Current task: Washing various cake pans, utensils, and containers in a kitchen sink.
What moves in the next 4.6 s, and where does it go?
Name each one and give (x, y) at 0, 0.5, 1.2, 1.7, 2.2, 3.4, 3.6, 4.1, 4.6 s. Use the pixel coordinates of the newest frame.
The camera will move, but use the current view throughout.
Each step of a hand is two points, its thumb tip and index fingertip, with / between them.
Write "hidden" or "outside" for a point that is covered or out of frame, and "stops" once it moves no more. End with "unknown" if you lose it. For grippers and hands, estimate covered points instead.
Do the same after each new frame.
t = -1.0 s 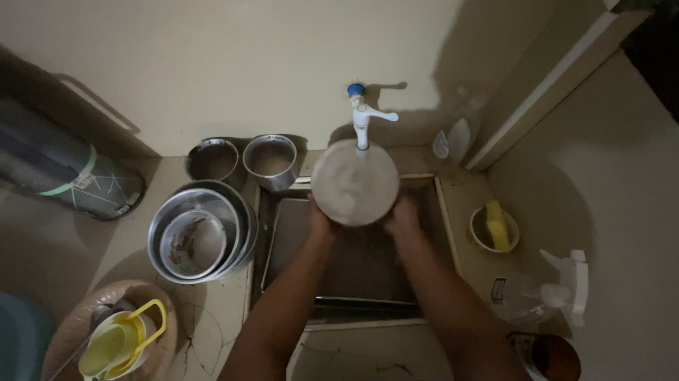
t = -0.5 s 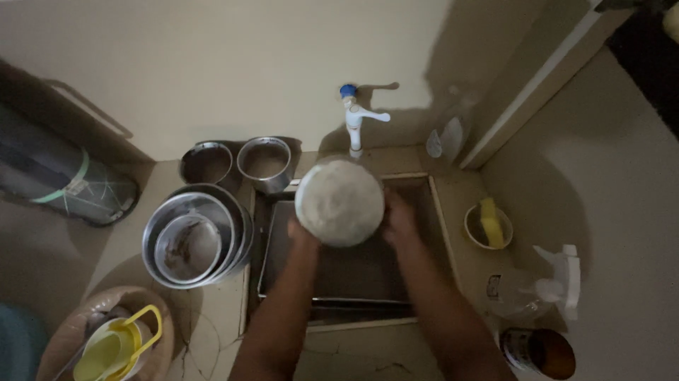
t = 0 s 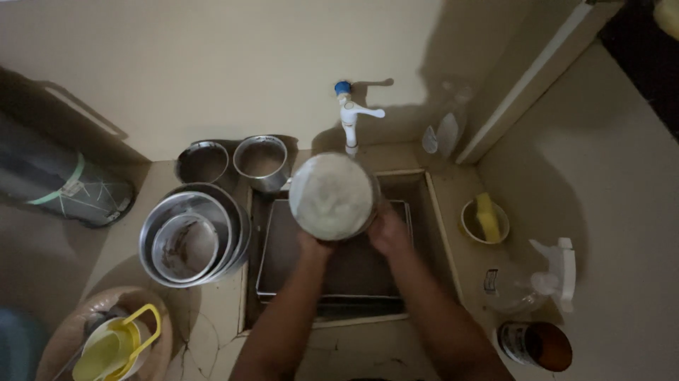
round metal cake pan: (333, 197) (334, 186) (244, 251) (185, 219) (262, 240) (202, 236) stops
stack of nested round metal pans: (188, 238) (188, 238) (188, 238) (179, 247) (160, 250) (168, 256) (153, 254) (108, 281) (108, 281)
deep rectangular metal baking pan: (337, 259) (337, 259) (337, 259) (337, 259) (337, 259) (337, 259) (337, 259) (347, 247) (360, 244)
left hand: (309, 209)/(321, 201) (292, 202)/(307, 195) (229, 288)/(229, 285) (202, 295)/(177, 285) (194, 291)/(176, 289) (207, 296)/(190, 293) (198, 294)/(174, 289) (207, 293)/(163, 281) (286, 277)/(285, 275)
right hand: (380, 199)/(370, 195) (376, 193)/(366, 191) (298, 254)/(300, 234) (223, 250)/(227, 240) (288, 253)/(290, 245) (367, 235)/(376, 205) (394, 243)/(406, 218) (407, 248)/(414, 235) (422, 240)/(422, 223)

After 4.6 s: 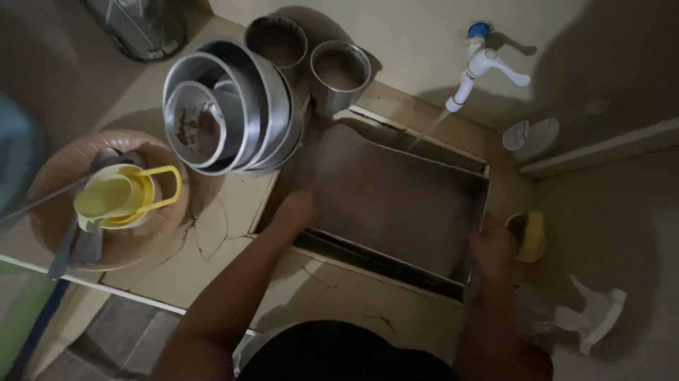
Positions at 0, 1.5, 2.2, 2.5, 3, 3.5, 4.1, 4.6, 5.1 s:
deep rectangular metal baking pan: (395, 203) (447, 191) (467, 211) (456, 225) (425, 221) (391, 207) stops
metal spoon: hidden hidden hidden hidden hidden (440, 107) (433, 137) (345, 189) (1, 197)
left hand: (317, 201)/(314, 198) (363, 213)/(363, 213) (398, 160)/(398, 137) (413, 174)/(409, 164) (434, 149)/(442, 134) (419, 135)/(424, 123) (428, 155)/(429, 137) (343, 177)/(341, 177) (27, 238)/(26, 222)
right hand: (476, 232)/(481, 216) (514, 225)/(535, 176) (527, 258)/(561, 216) (528, 262)/(559, 234) (510, 234)/(515, 223) (436, 116)/(435, 115) (442, 133)/(449, 134) (419, 179)/(414, 161) (472, 207)/(481, 194)

